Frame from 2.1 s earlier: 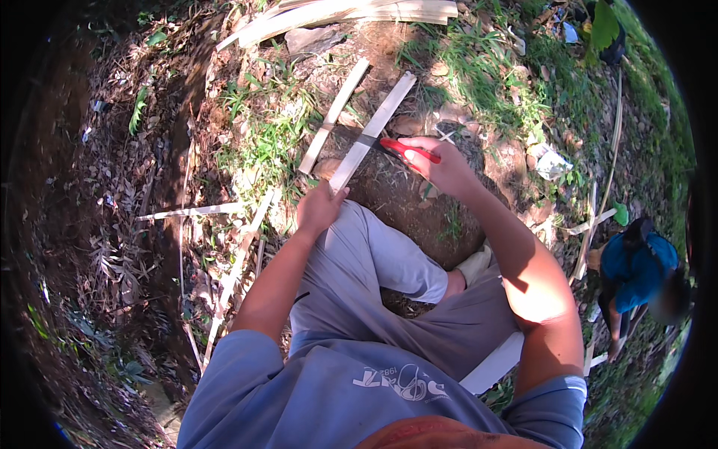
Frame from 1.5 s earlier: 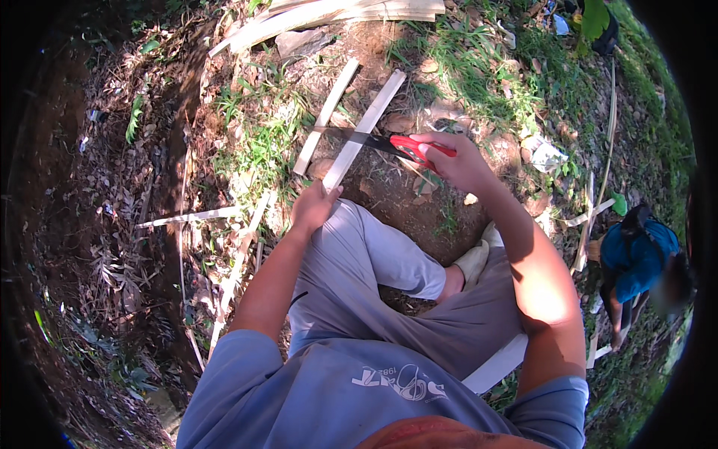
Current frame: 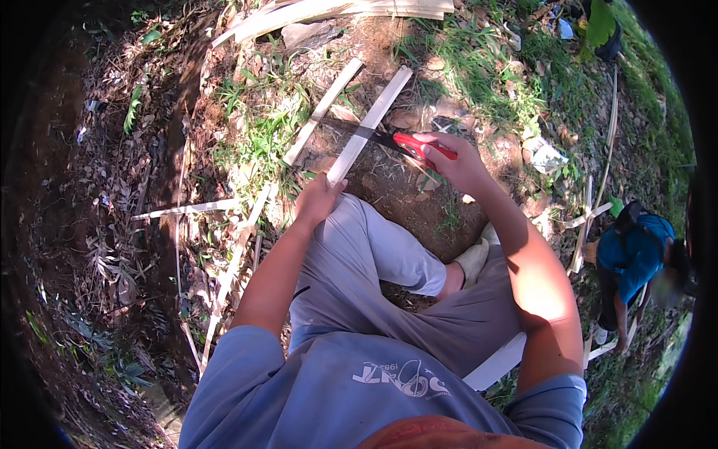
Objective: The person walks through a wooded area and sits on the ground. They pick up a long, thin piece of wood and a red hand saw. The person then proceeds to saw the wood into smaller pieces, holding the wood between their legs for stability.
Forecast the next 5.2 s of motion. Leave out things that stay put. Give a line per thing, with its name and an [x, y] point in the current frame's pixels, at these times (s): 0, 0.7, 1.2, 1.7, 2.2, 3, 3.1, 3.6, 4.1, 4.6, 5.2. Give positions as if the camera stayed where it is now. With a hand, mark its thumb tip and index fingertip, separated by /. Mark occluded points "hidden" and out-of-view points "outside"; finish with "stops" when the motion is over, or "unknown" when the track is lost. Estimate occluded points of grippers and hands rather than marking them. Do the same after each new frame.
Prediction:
red-handled hand saw: [388, 139] [427, 153] [393, 140] [392, 142] [394, 140] [430, 161] [439, 163] [462, 159] [462, 157] [453, 185] [472, 251]
long wide bamboo strip: [333, 181] [336, 180] [333, 179] [330, 184] [331, 183] [337, 181] [335, 182] [336, 181] [337, 180] [340, 174] [317, 172]
left hand: [345, 183]/[327, 189] [347, 183]/[330, 189] [345, 193]/[328, 186] [338, 194]/[334, 189] [338, 193]/[334, 192] [342, 193]/[336, 192] [342, 193]/[336, 193] [343, 191]/[336, 187] [343, 190]/[336, 183] [353, 179]/[342, 176] [331, 177]/[321, 169]
right hand: [428, 151]/[420, 141] [481, 162]/[470, 156] [432, 151]/[426, 141] [433, 156]/[427, 145] [438, 151]/[433, 146] [479, 180]/[471, 166] [494, 185]/[484, 171] [526, 171]/[512, 165] [524, 170]/[512, 166] [503, 214]/[498, 194] [496, 333]/[512, 302]

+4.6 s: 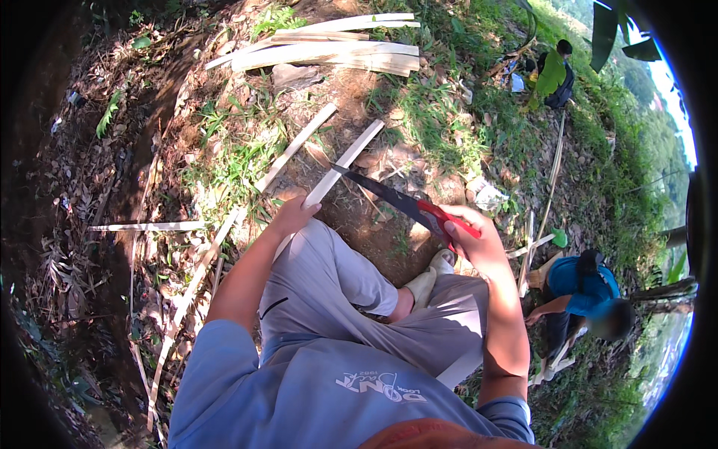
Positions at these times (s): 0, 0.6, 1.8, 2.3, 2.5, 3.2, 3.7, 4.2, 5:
red-handled hand saw: [408, 205] [425, 251] [359, 245] [332, 200] [310, 197] [315, 215] [309, 209] [311, 201] [354, 257]
long wide bamboo strip: [307, 203] [289, 199] [276, 234] [285, 227] stops
left hand: [319, 208]/[308, 206] [301, 204]/[292, 197] [283, 242]/[269, 228] [300, 233]/[285, 227] [291, 232]/[287, 229] stops
right hand: [448, 225]/[443, 212] [453, 313]/[462, 290] [387, 288]/[391, 266] [352, 227]/[355, 211] [328, 217]/[332, 203] [337, 240]/[338, 229] [330, 232]/[331, 221] [329, 218]/[329, 207] [390, 288]/[386, 275]

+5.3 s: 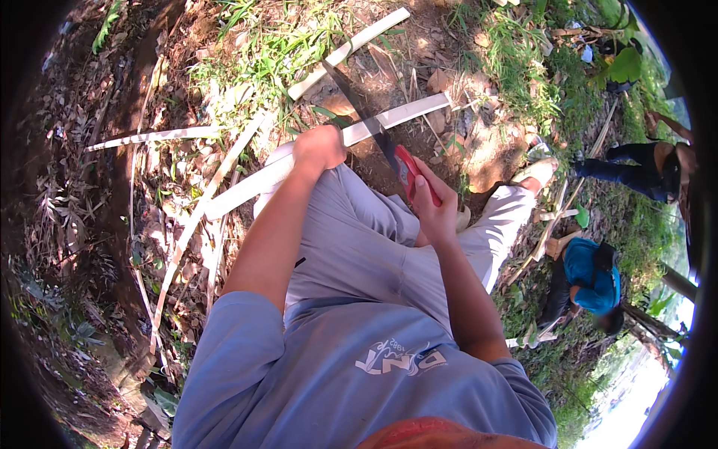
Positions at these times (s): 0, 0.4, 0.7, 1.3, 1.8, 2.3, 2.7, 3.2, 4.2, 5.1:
red-handled hand saw: [387, 144] [411, 186] [406, 184] [422, 167] [420, 180] [384, 179] [384, 169] [485, 138] [428, 141] [428, 141]
long wide bamboo strip: [325, 144] [325, 146] [326, 147] [332, 142] [323, 142] [310, 150] [310, 150] [317, 146] [315, 136] [312, 133]
flat gray stone: outside outside outside outside outside outside outside outside outside [451, 38]
left hand: [338, 151]/[330, 146] [339, 151]/[332, 146] [341, 151]/[334, 147] [338, 151]/[330, 144] [333, 152]/[324, 144] [323, 157]/[312, 150] [324, 157]/[315, 150] [325, 155]/[315, 150] [312, 149]/[301, 144] [312, 143]/[302, 139]
right hand: [421, 181]/[420, 164] [451, 231]/[449, 212] [439, 225]/[439, 204] [440, 207]/[437, 188] [429, 236]/[435, 196] [404, 229]/[410, 193] [422, 218]/[427, 187] [512, 204]/[506, 215] outside [467, 39]/[460, 51]

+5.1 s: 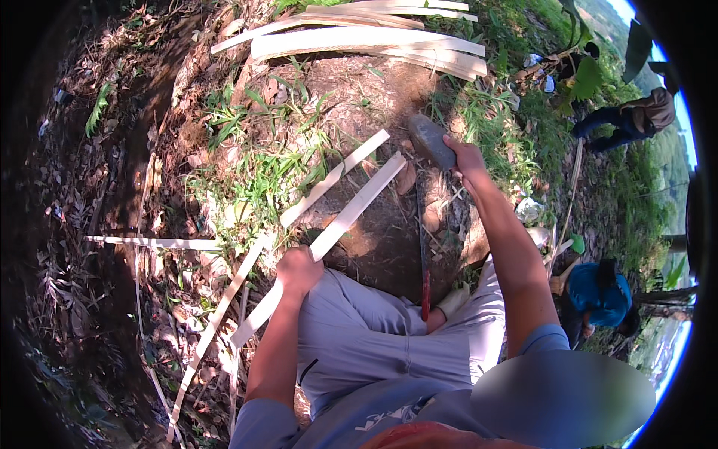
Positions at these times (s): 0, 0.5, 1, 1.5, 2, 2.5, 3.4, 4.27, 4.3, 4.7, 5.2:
red-handled hand saw: [423, 239] [423, 239] [423, 239] [423, 239] [423, 239] [423, 239] [423, 239] [423, 239] [427, 247] [427, 245] [439, 252]
long wide bamboo strip: [315, 251] [314, 252] [309, 252] [306, 253] [308, 251] [311, 253] [310, 247] [325, 252] [324, 252] [326, 252] [332, 250]
flat gray stone: [432, 141] [472, 173] [495, 201] [492, 199] [496, 197] [467, 225] [387, 200] [417, 192] stops
left hand: [318, 262]/[307, 258] [321, 263]/[308, 258] [314, 264]/[301, 260] [309, 267]/[299, 261] [311, 265]/[300, 261] [313, 267]/[299, 262] [313, 263]/[300, 260] [324, 266]/[312, 257] [324, 265]/[312, 257] [332, 261]/[322, 256] [343, 259]/[331, 255]
right hand: [446, 135]/[440, 148] [471, 166]/[459, 181] [478, 212]/[489, 213] [477, 218]/[500, 194] [486, 206]/[504, 196] [484, 219]/[481, 227] [378, 226]/[394, 185] [426, 283]/[444, 256] [425, 293]/[441, 269] [410, 309]/[418, 296] [431, 298]/[431, 297]

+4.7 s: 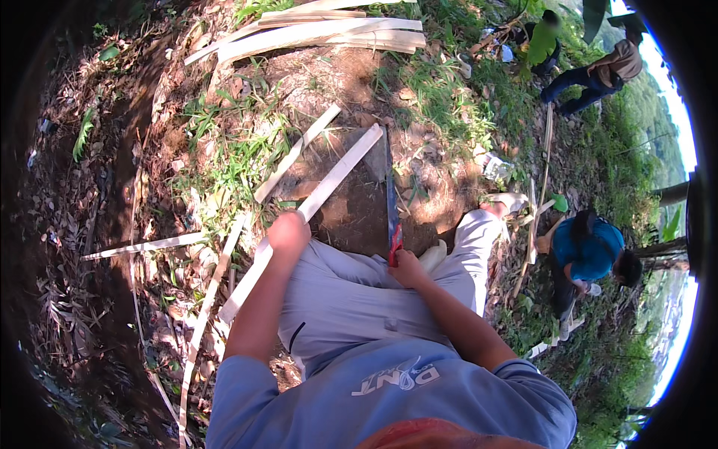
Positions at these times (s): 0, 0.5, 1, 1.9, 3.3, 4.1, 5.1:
red-handled hand saw: [393, 204] [400, 204] [408, 194] [337, 188] [332, 205] [307, 186] [373, 223]
right hand: [388, 270]/[395, 258] [403, 252]/[404, 252] [467, 228]/[464, 249] [380, 236]/[377, 241] [368, 223]/[362, 206] [342, 204]/[338, 188] [426, 249]/[420, 230]

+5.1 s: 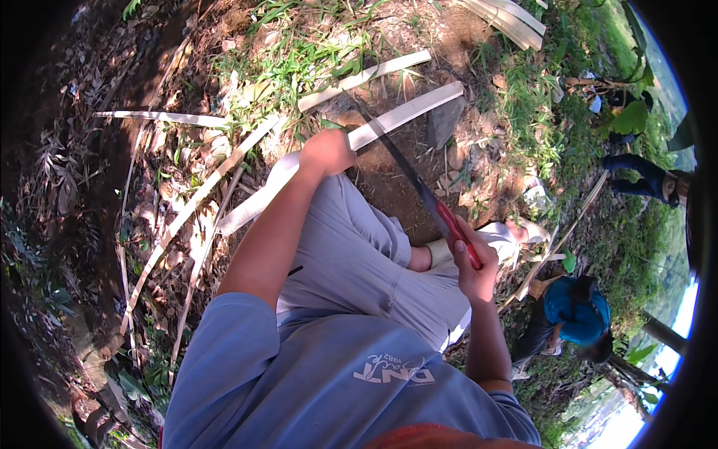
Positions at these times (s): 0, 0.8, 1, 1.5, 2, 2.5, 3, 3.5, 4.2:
red-handled hand saw: [422, 189] [401, 157] [437, 197] [381, 133] [399, 145] [416, 181] [365, 109] [433, 204] [396, 156]
right hand: [456, 242]/[459, 220] [438, 203]/[438, 184] [478, 255]/[478, 233] [415, 179]/[418, 158] [435, 185]/[435, 168] [452, 233]/[455, 211] [395, 143]/[398, 126] [465, 256]/[468, 236] [430, 207]/[432, 187]

